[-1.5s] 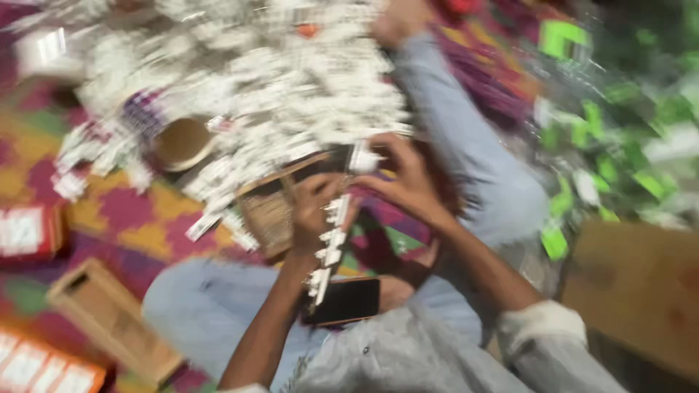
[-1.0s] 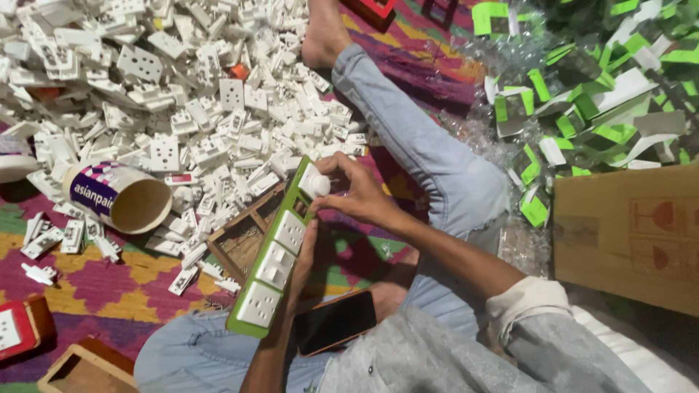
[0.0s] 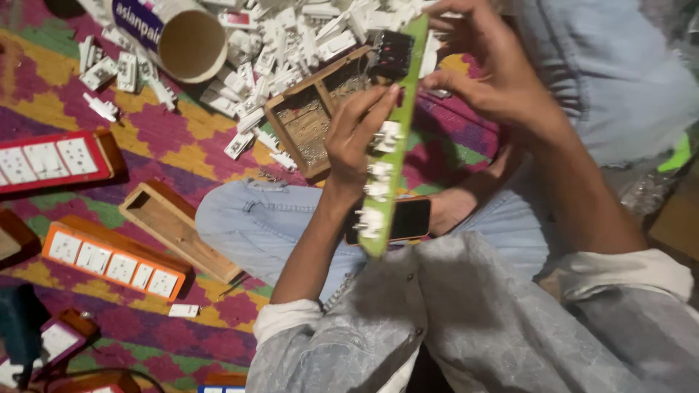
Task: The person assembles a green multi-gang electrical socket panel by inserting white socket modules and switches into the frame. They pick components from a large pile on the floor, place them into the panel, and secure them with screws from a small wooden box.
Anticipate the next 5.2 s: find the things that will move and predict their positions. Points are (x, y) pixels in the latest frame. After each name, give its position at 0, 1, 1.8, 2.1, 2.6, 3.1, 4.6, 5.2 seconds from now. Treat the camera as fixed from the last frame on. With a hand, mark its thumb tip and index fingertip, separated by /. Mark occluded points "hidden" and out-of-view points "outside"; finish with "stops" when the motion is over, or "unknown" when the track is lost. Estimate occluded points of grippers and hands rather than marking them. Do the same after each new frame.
green socket panel: (395, 136) (298, 87) (296, 108) (303, 117) (303, 120) (289, 107) (307, 122) (302, 127)
white fan regulator with black back: (408, 56) (368, 15) (353, 36) (361, 40) (365, 57) (365, 56) (357, 42) (350, 52)
left hand: (398, 119)/(392, 90) (352, 74)/(360, 63) (341, 98)/(339, 82) (344, 103)/(372, 107) (350, 116)/(366, 104) (339, 99)/(345, 82) (340, 93)/(331, 74) (335, 99)/(327, 83)
right hand: (420, 84)/(427, 14) (402, 29)/outside (407, 29)/outside (410, 41)/(403, 5) (417, 47)/(399, 31) (368, 79)/(368, 17) (360, 62)/(382, 49) (354, 75)/(372, 44)

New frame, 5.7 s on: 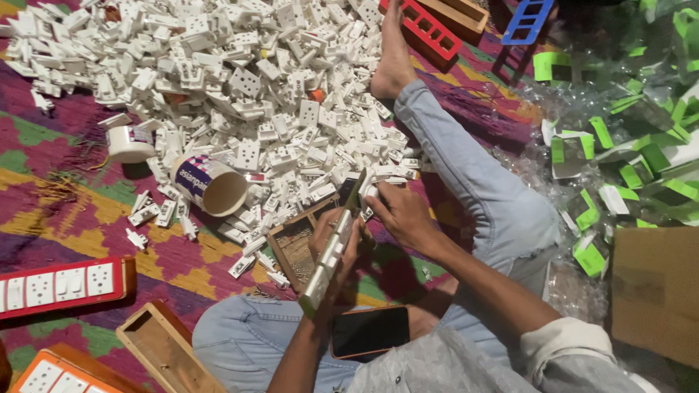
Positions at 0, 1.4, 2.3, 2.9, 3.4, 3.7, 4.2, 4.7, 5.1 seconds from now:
green socket panel: (333, 245) (331, 242) (321, 240) (305, 237) (300, 239) (298, 238) (299, 238) (298, 240) (298, 244)
white fan regulator with black back: (364, 194) (375, 196) (379, 198) (387, 196) (416, 174) (413, 176) (418, 175) (426, 174) (407, 186)
left hand: (355, 220)/(351, 209) (362, 222)/(348, 202) (361, 227)/(346, 207) (350, 225)/(351, 220) (344, 232)/(340, 216) (339, 232)/(340, 218) (344, 223)/(345, 216) (342, 232)/(343, 219) (336, 223)/(335, 215)
right hand: (367, 198)/(381, 198) (367, 213)/(387, 185) (369, 211)/(382, 181) (375, 209)/(388, 183) (396, 180)/(410, 167) (391, 185)/(402, 169) (401, 182)/(408, 177) (408, 171)/(416, 171) (414, 171)/(407, 172)

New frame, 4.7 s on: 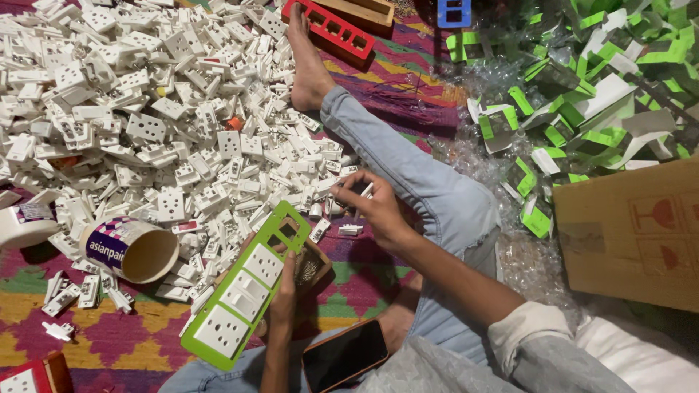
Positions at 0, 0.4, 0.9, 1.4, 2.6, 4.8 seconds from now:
green socket panel: (245, 286) (243, 292) (252, 283) (251, 282) (285, 268) (248, 261)
white fan regulator with black back: (356, 192) (344, 205) (331, 153) hidden hidden hidden
left hand: (292, 264)/(290, 250) (281, 259)/(280, 249) (279, 250)/(240, 236) (280, 251)/(238, 239) (308, 241)/(286, 226) (287, 238)/(280, 232)
right hand: (336, 193)/(346, 191) (347, 188)/(342, 190) (369, 168)/(342, 163) (327, 221)/(321, 220) (138, 152)/(129, 107) unknown

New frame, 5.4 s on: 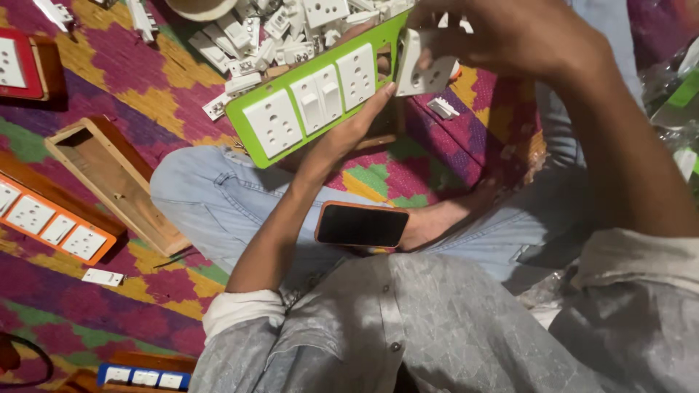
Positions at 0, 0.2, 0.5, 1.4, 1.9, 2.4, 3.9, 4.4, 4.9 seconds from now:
green socket panel: (328, 93) (324, 90) (320, 87) (305, 75) (370, 117) (415, 125) (327, 88) (327, 88) (308, 73)
large white socket module: (425, 63) (424, 56) (422, 62) (419, 34) (417, 16) (423, 37) hidden hidden hidden
left hand: (392, 85)/(374, 46) (388, 91)/(382, 67) (391, 92)/(387, 72) (378, 81)/(376, 64) (394, 81)/(377, 47) (423, 116)/(424, 96) (357, 60)/(334, 28) (358, 58)/(343, 27) (361, 51)/(346, 32)
right hand: (434, 55)/(428, 25) (431, 39)/(417, 21) (437, 40)/(420, 20) unknown

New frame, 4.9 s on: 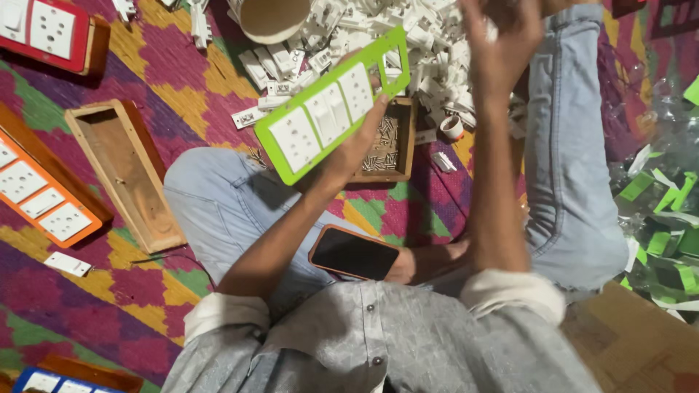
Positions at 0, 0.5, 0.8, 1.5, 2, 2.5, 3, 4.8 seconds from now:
green socket panel: (334, 107) (330, 103) (362, 120) (392, 129) (337, 92) (324, 83) (334, 84) (299, 95)
small orange component: hidden (388, 53) (405, 47) hidden hidden outside stops
left hand: (384, 99)/(375, 81) (380, 91)/(369, 71) (396, 98)/(384, 65) (409, 121)/(410, 89) (386, 101)/(383, 96) (369, 87)/(366, 75) (380, 91)/(378, 78) (348, 92)/(346, 78)
right hand: (454, 14)/(481, 2) (396, 71)/(405, 54) (412, 76)/(433, 70) (423, 107)/(448, 70) unknown

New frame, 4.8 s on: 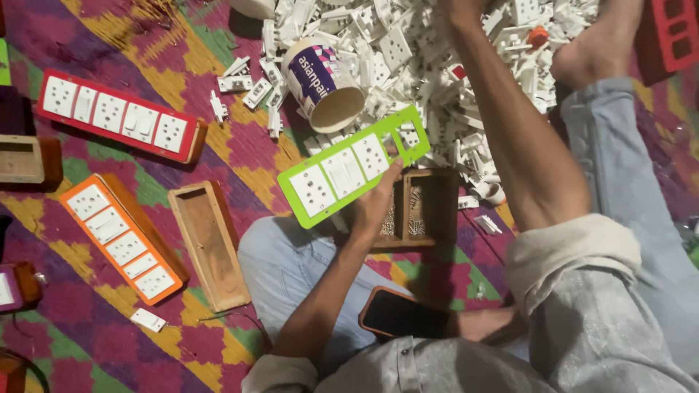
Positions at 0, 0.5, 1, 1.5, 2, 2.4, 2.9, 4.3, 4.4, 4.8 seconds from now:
green socket panel: (354, 167) (362, 157) (369, 161) (372, 159) (372, 156) (388, 157) (390, 166) (372, 154) stops
white rocker switch module: hidden (453, 104) (447, 149) (454, 151) (490, 146) (462, 158) (465, 173) (523, 149) (542, 152) (538, 148)
left hand: (398, 163)/(394, 152) (408, 160)/(406, 151) (421, 172)/(419, 158) (421, 174)/(416, 162) (421, 171)/(416, 161) (423, 185)/(423, 167) (434, 193)/(435, 178) (412, 180)/(409, 161) stops

